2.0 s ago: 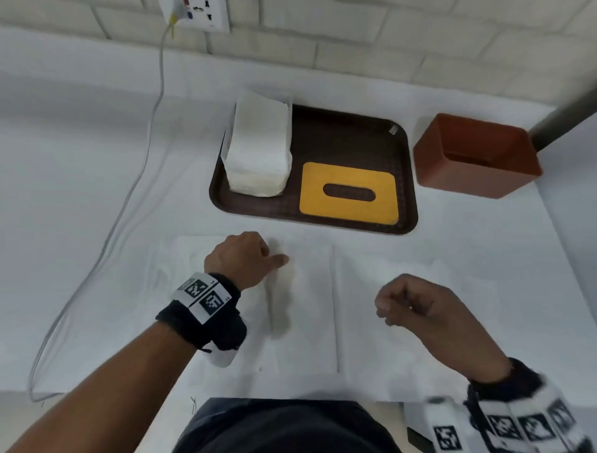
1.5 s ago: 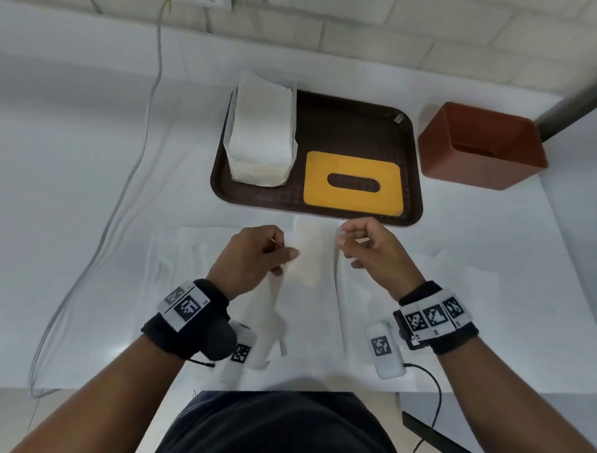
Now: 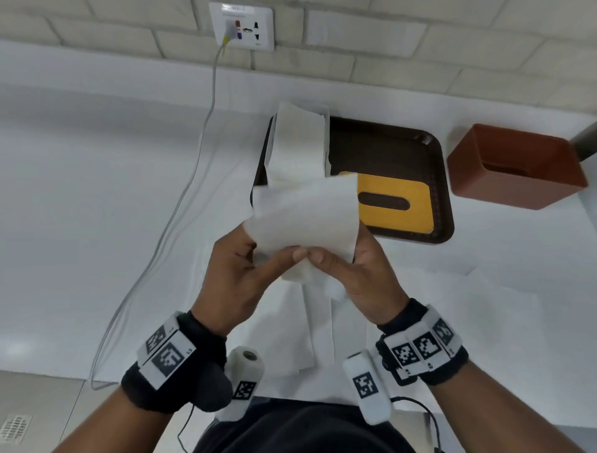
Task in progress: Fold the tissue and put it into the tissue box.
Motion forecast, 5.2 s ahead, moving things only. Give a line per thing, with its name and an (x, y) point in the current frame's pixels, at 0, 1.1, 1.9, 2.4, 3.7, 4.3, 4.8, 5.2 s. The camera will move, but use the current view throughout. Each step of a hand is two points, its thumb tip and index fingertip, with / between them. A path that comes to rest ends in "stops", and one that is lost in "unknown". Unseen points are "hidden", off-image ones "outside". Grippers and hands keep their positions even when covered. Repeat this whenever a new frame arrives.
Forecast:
white tissue bunch: (304, 224) (219, 253) (306, 267) (311, 258) (309, 242) (314, 229) (317, 228) (327, 235)
left hand: (297, 250)/(293, 230) (192, 233)/(197, 220) (252, 233)/(270, 229) (266, 219)/(289, 209) (292, 261)/(283, 245) (304, 253)/(294, 225) (294, 244)/(288, 215) (302, 263)/(294, 220)
right hand: (309, 253)/(318, 215) (297, 295)/(313, 300) (370, 255)/(357, 223) (335, 241)/(340, 219) (312, 263)/(318, 238) (312, 244)/(318, 218) (320, 245)/(328, 215) (319, 258)/(324, 234)

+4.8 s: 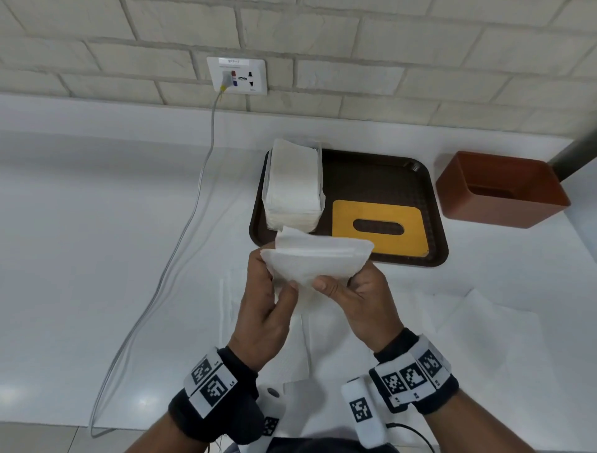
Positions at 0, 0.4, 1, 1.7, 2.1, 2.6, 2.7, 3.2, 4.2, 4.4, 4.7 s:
white tissue bunch: (315, 260) (325, 266) (291, 229) (330, 268) (338, 279) (335, 287) (334, 293) (337, 274) (329, 288) stops
left hand: (293, 277)/(286, 250) (302, 295)/(292, 254) (263, 229)/(259, 206) (267, 253)/(262, 232) (295, 275)/(285, 250) (283, 280)/(283, 258) (291, 281)/(290, 260) (293, 274)/(275, 229) (293, 304)/(291, 289) (297, 301)/(297, 286) (293, 293)/(291, 288)
right hand: (319, 277)/(325, 246) (318, 289)/(322, 264) (354, 283)/(344, 247) (376, 271)/(371, 235) (371, 254)/(367, 235) (374, 266)/(375, 243) (371, 268)/(376, 242) (381, 288)/(381, 250) (364, 308)/(369, 283) (364, 301)/(366, 287) (369, 299)/(374, 295)

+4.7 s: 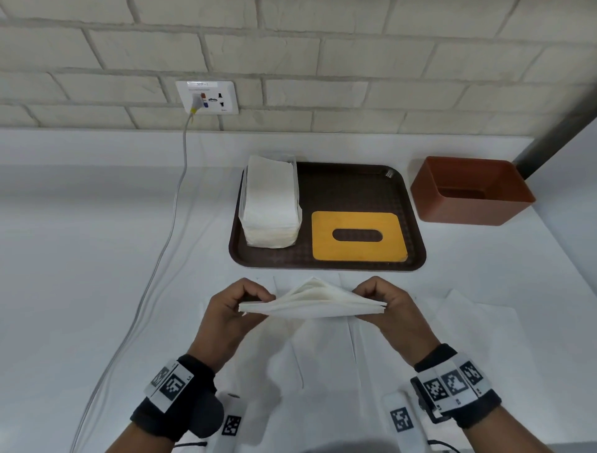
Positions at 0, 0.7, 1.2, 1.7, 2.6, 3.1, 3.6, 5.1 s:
white tissue bunch: (312, 301) (325, 302) (380, 269) (487, 183) (497, 211) (480, 209) (468, 217) (468, 217)
left hand: (274, 309)/(270, 305) (286, 300)/(292, 280) (349, 260)/(353, 241) (451, 176)/(438, 159) (461, 201)/(456, 175) (448, 202)/(448, 195) (465, 190)/(457, 189) (204, 351)/(194, 347)
right hand: (350, 309)/(354, 304) (366, 298)/(356, 277) (419, 266)/(416, 248) (520, 179)/(515, 173) (527, 204)/(526, 203) (510, 199)/(518, 184) (496, 187)/(497, 184) (241, 320)/(273, 303)

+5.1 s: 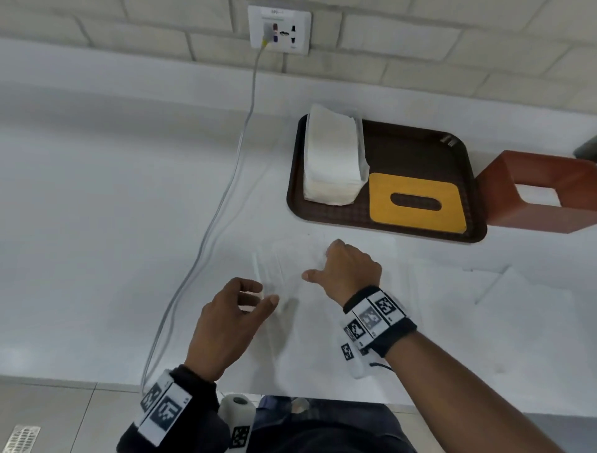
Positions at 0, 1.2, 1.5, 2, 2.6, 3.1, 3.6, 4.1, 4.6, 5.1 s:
white tissue bunch: (294, 299) (375, 225) (383, 225) (377, 215) (345, 243) (318, 229) (311, 252) (380, 252) (378, 230) (391, 215)
left hand: (277, 294)/(263, 290) (355, 242)/(353, 210) (378, 242)/(369, 214) (373, 225)/(376, 206) (342, 251)/(332, 241) (312, 223)/(303, 204) (303, 231)/(299, 222) (348, 234)/(344, 218) (375, 233)/(363, 212) (374, 224)/(374, 208)
right hand: (302, 271)/(331, 259) (389, 234)/(384, 210) (395, 232)/(388, 214) (373, 229)/(369, 205) (343, 251)/(339, 243) (387, 273)/(407, 271) (388, 269)/(398, 275) (390, 242)/(405, 224) (377, 237)/(400, 220) (408, 231)/(400, 226)

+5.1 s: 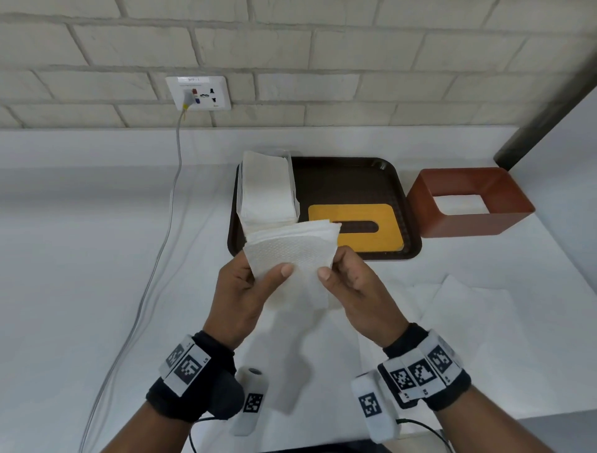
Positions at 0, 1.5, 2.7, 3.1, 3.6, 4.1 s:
white tissue bunch: (293, 257) (300, 252) (550, 173) (530, 179) (508, 186) (462, 203)
left hand: (286, 266)/(286, 249) (275, 245)/(274, 232) (463, 180)/(467, 184) (454, 193)/(450, 195) (446, 199)/(437, 199) (442, 197)/(437, 197)
right hand: (321, 267)/(318, 261) (328, 267)/(329, 240) (538, 191)/(558, 167) (538, 191)/(544, 181) (511, 192)/(500, 188) (493, 202)/(486, 198)

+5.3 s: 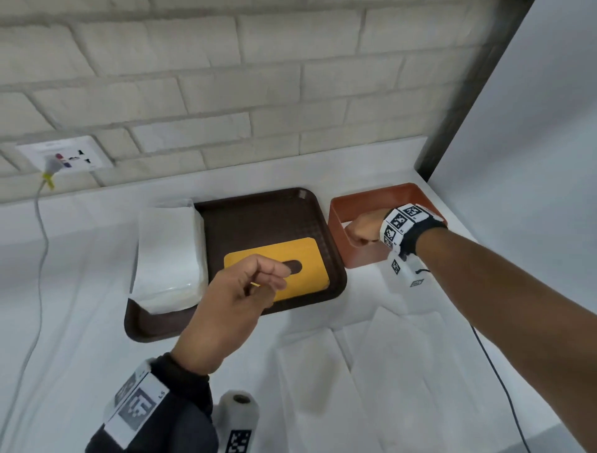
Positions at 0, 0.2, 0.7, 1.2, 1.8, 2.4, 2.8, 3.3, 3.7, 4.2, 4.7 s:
white tissue bunch: (322, 392) (322, 392) (322, 392) (310, 408) outside (238, 421) (197, 409) (174, 433) (172, 416) (232, 440) (228, 417)
left hand: (268, 287)/(288, 278) (249, 304)/(263, 300) (182, 388)/(191, 389) outside (256, 441)/(269, 409) (219, 404)/(193, 364) (176, 383)/(193, 358) (168, 413)/(173, 389) (160, 402)/(166, 377) (208, 386)/(223, 349) (213, 393)/(219, 347)
right hand: (357, 237)/(360, 244) (365, 225)/(352, 220) (323, 366)/(342, 352) (311, 372)/(329, 384) (266, 413)/(283, 401) (271, 390)/(289, 395) (297, 350)/(308, 343) (296, 355)/(318, 333) (277, 370)/(292, 366) (251, 368)/(255, 325) (240, 379)/(267, 314)

